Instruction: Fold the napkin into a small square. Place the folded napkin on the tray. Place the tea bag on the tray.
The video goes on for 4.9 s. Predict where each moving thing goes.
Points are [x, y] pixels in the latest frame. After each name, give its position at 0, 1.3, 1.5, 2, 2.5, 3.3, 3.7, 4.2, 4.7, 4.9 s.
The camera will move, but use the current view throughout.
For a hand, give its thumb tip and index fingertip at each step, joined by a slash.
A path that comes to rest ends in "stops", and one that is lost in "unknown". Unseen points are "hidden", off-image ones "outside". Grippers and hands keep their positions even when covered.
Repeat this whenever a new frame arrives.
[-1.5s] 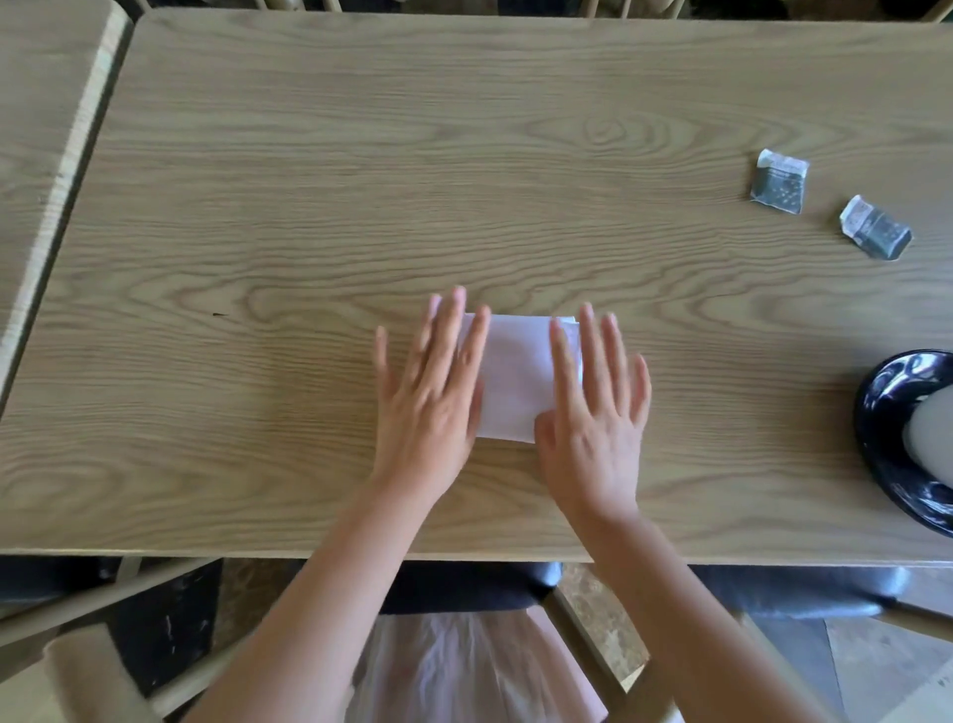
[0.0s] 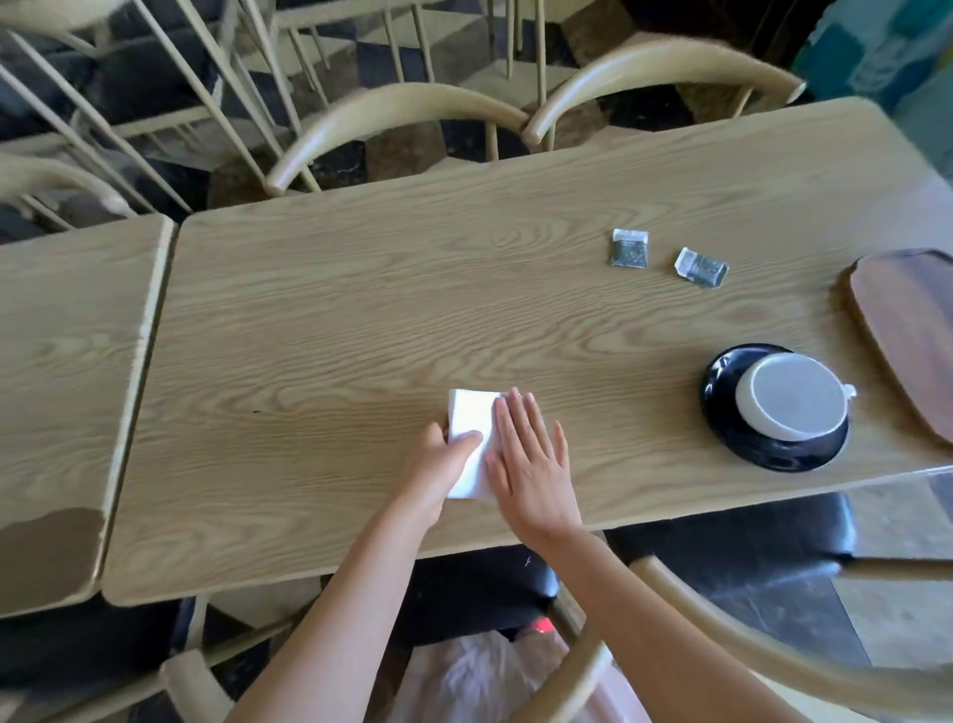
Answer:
white folded napkin: [484, 443] outside outside outside outside outside stops
left hand: [477, 433]/[466, 435] outside outside outside outside [913, 315]/[912, 304] outside outside/[928, 274] [778, 266]/[782, 266] [669, 248]/[659, 251]
right hand: [495, 448]/[500, 398] outside outside outside outside outside outside outside [863, 242]/[849, 224] [763, 243]/[748, 229]

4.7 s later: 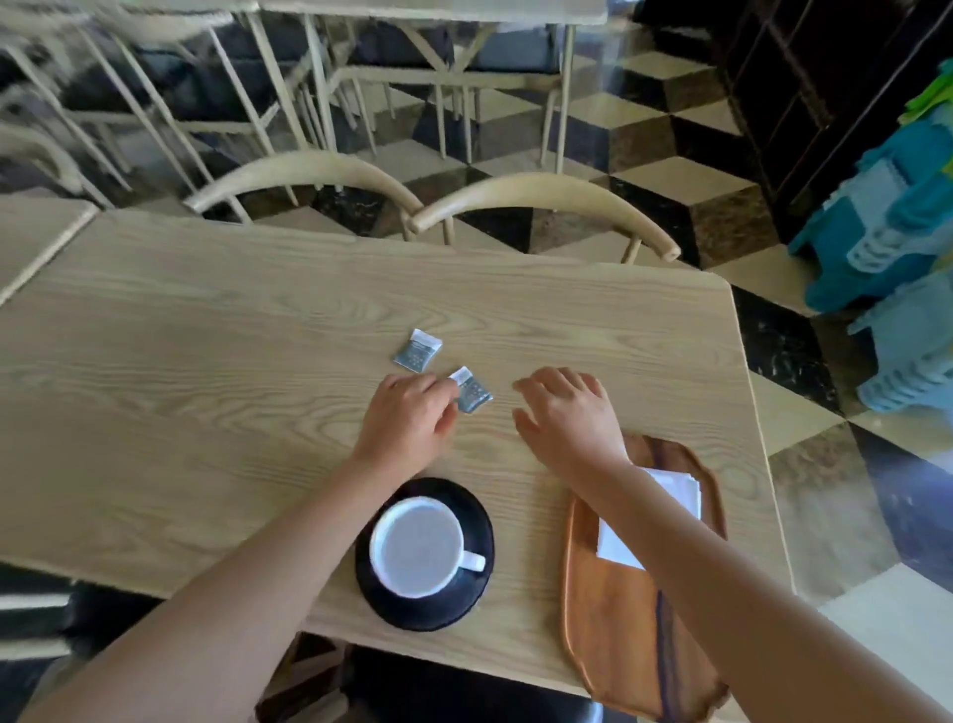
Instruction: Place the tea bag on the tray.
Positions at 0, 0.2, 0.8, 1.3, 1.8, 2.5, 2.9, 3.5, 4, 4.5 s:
gray and white tea bag: [417, 350] [417, 350] [421, 352] [419, 362] [407, 369] hidden hidden [644, 625] [628, 617] [637, 623]
gray and white tea bag: [469, 391] [469, 391] [465, 389] [449, 360] [420, 376] [628, 627] [631, 620] [693, 634] [674, 629] [680, 634]
left hand: [440, 410]/[443, 411] [397, 362]/[395, 361] [411, 355]/[401, 345] [401, 353]/[412, 366] [408, 375]/[421, 370] [614, 623]/[619, 624] [611, 619]/[604, 625] [629, 647]/[646, 621] [621, 649]/[634, 631] [622, 647]/[636, 620]
right hand: [525, 414]/[525, 393] [480, 384]/[485, 367] [473, 394]/[483, 381] [457, 366]/[452, 367] [431, 371]/[437, 348] [643, 636]/[636, 628] [654, 622]/[647, 624] [716, 634]/[720, 627] [669, 668]/[675, 622] [671, 658]/[680, 617]

